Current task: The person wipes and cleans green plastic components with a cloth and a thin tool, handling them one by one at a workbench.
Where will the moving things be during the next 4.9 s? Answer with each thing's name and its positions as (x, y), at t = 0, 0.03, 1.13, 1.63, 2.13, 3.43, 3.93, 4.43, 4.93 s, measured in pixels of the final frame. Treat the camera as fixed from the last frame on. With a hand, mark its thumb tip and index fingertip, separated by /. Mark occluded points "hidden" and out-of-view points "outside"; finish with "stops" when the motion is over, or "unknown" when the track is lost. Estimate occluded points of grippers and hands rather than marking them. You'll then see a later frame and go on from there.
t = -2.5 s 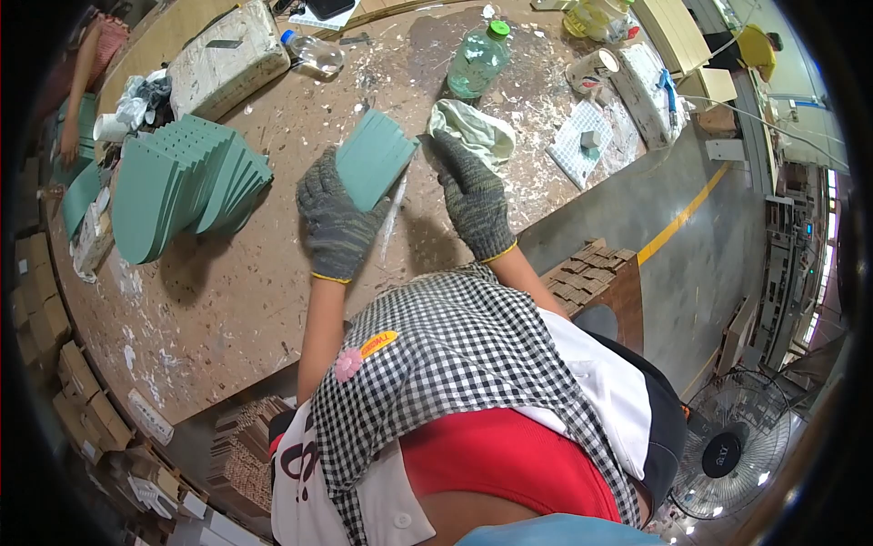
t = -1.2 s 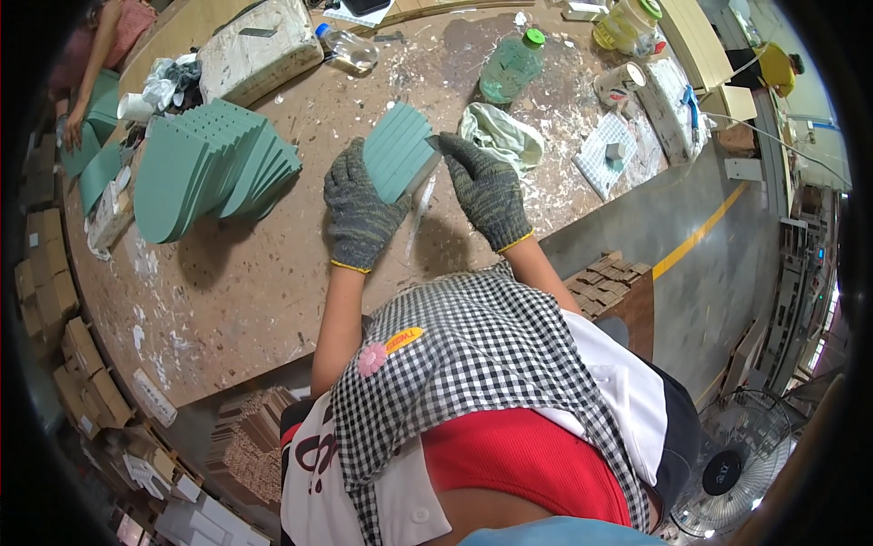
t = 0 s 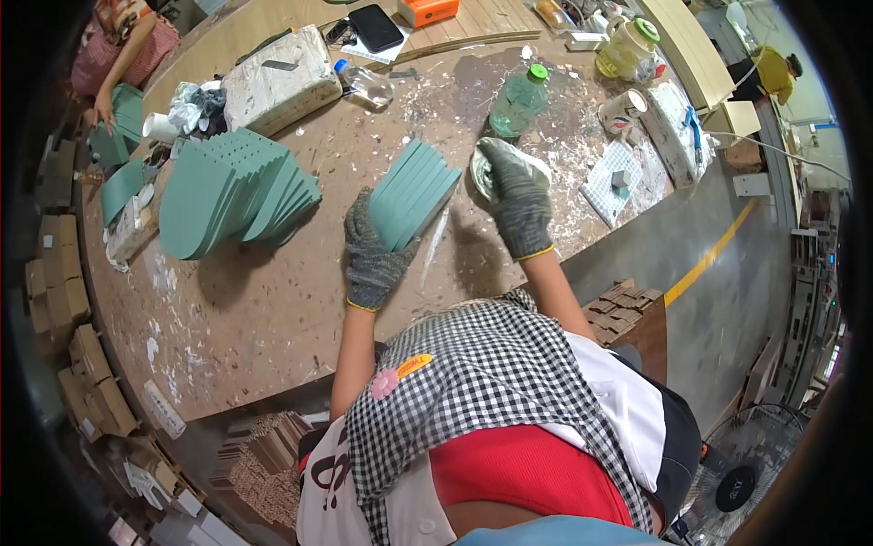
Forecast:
thin metal scraper blade: (480, 145) (482, 143) (450, 172) (446, 176) (453, 168) (463, 159) (466, 147) (455, 175) (433, 229)
left hand: (420, 240)/(366, 192) (420, 240)/(366, 192) (424, 240)/(370, 196) (423, 240)/(369, 193) (423, 239)/(368, 194) (422, 239)/(367, 193) (422, 237)/(369, 192) (432, 239)/(383, 200) (433, 239)/(386, 204)
right hand: (473, 196)/(463, 165) (481, 183)/(475, 152) (471, 193)/(457, 170) (469, 199)/(454, 179) (470, 192)/(456, 171) (473, 188)/(461, 162) (476, 182)/(464, 153) (479, 194)/(469, 171) (461, 242)/(444, 222)

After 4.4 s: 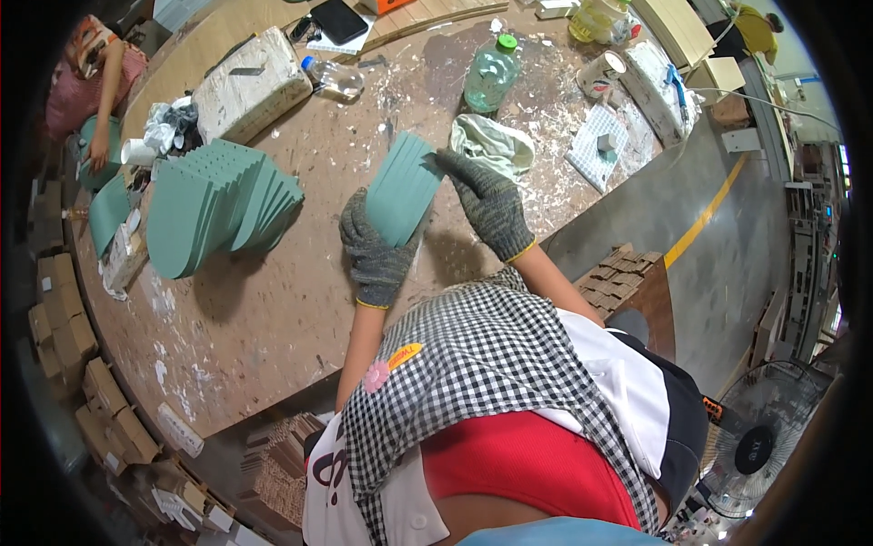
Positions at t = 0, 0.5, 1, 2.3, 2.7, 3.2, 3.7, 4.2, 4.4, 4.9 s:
small stack of green rounded panels: (404, 187) (407, 187) (391, 178) stops
thin metal scraper blade: (431, 157) (415, 214) (412, 173) (399, 196) (384, 209) (391, 186) (425, 84) (415, 93) (393, 179) (403, 128)
left hand: (417, 225)/(362, 192) (418, 225)/(365, 196) (402, 226)/(345, 185) (402, 224)/(345, 184) (400, 229)/(343, 189) (403, 228)/(344, 188) (411, 233)/(335, 198) (419, 217)/(354, 188) (411, 211)/(347, 187) (411, 215)/(349, 188)
right hand: (458, 173)/(445, 151) (446, 224)/(426, 206) (435, 204)/(411, 178) (430, 219)/(404, 201) (423, 224)/(394, 202) (419, 218)/(396, 190) (428, 99)/(418, 99) (432, 109)/(431, 108) (420, 181)/(413, 171) (422, 144)/(415, 123)

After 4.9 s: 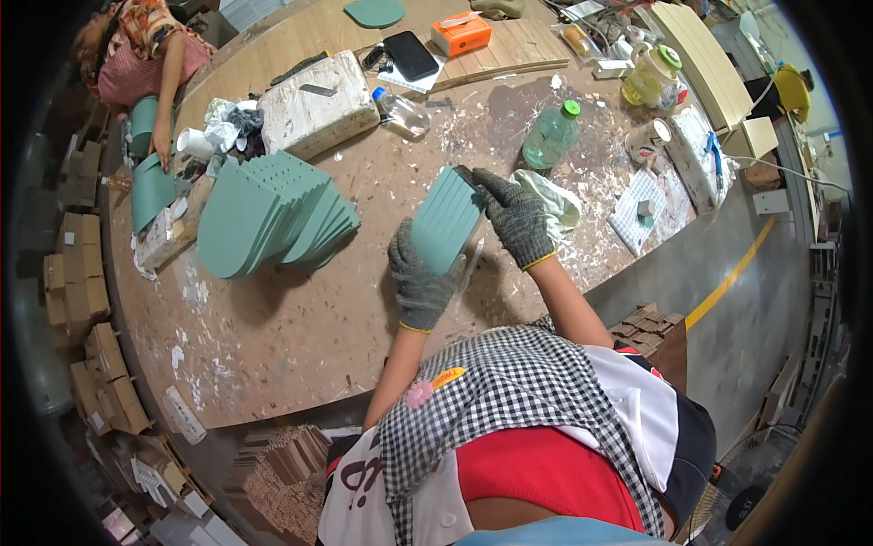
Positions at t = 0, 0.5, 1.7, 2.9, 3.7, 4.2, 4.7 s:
thin metal scraper blade: (467, 175) (462, 178) (460, 190) (467, 170) (462, 172) (459, 179) (440, 210)
right hand: (482, 193)/(478, 172) (483, 194)/(473, 175) (468, 213)/(463, 194) (480, 185)/(477, 167) (478, 190)/(475, 171) (478, 196)/(476, 177) (464, 216)/(473, 207)

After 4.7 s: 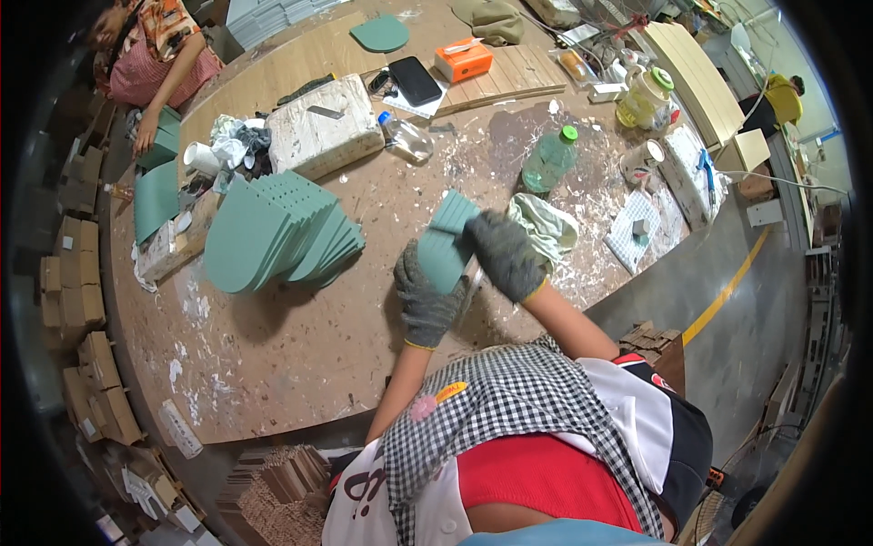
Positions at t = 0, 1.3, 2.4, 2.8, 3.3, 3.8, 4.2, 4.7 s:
thin metal scraper blade: (445, 232) (467, 204) (468, 196) (472, 188) (469, 188) (467, 183) (487, 163) (494, 184)
right hand: (467, 238)/(476, 230) (475, 219)/(476, 203) (477, 212)/(477, 195) (477, 210)/(475, 190) (480, 206)/(469, 186) (484, 212)/(469, 190) (495, 184)/(482, 158) (502, 211)/(487, 189)

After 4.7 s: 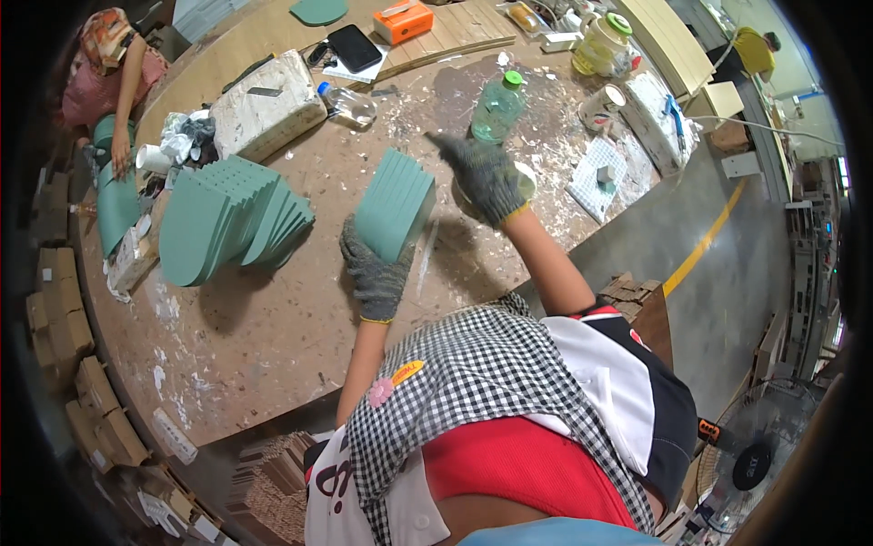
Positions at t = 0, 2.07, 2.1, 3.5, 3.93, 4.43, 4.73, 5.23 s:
small stack of green rounded panels: (394, 203) (400, 206) (402, 201) (398, 195) (401, 190) (405, 189) (394, 201) (400, 198)
thin metal scraper blade: (432, 136) (257, 115) stops
white cloth rag: (511, 184) (480, 177) (487, 176) (515, 70) (580, 127) (492, 69) (503, 50) (426, 143)
green plastic bottle with green cap: (496, 109) (496, 109) (496, 109) (506, 111) (568, 81) (492, 115) (497, 106) (491, 110)
left hand: (412, 243)/(351, 219) (416, 235)/(362, 214) (419, 239)/(364, 215) (414, 229)/(354, 211) (415, 224)/(369, 202) (418, 227)/(378, 202) (413, 238)/(357, 217) (422, 237)/(361, 212)
right hand: (447, 165)/(427, 143) (483, 190)/(481, 168) (486, 201)/(487, 176) (500, 82)/(511, 72) (603, 110)/(587, 95) (494, 82)/(503, 71) (507, 64)/(516, 53) (439, 149)/(445, 148)

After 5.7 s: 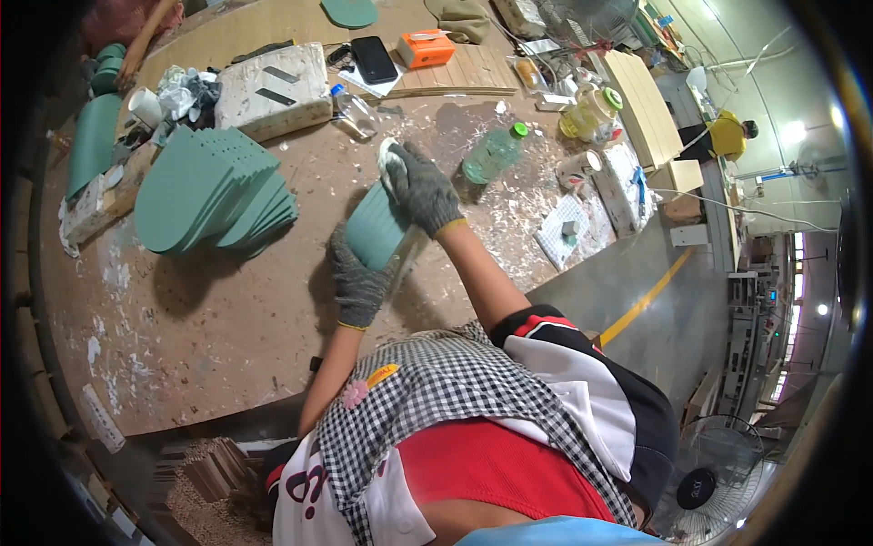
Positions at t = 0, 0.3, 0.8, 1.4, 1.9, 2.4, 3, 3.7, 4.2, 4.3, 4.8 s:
small stack of green rounded panels: (379, 224) (381, 208) (382, 211) (386, 207) (386, 204) (389, 207) (386, 210) (367, 217) (373, 242) (365, 245) (355, 236)
white cloth rag: (390, 161) (380, 208) (371, 220) (376, 215) (376, 206) (383, 215) (404, 147) (504, 114) (546, 192) (538, 220) (545, 145)
green plastic bottle with green cap: (494, 153) (494, 153) (494, 153) (494, 153) (494, 153) (494, 153) (494, 153) (489, 155) (514, 167) (537, 183) (497, 160)
left hand: (396, 255)/(343, 224) (386, 256)/(352, 228) (386, 270)/(363, 234) (388, 258)/(352, 227) (390, 260)/(348, 234) (389, 259)/(360, 229) (393, 258)/(338, 227) (372, 255)/(328, 201) (378, 272)/(354, 209) (370, 281)/(335, 218) (367, 268)/(318, 223)
right hand: (387, 173)/(387, 155) (347, 246)/(336, 218) (349, 263)/(334, 240) (358, 243)/(345, 221) (347, 235)/(337, 212) (363, 241)/(351, 219) (394, 168)/(395, 157) (498, 130)/(507, 117) (570, 174)/(565, 163) (558, 196)/(554, 185) (534, 144)/(544, 132)

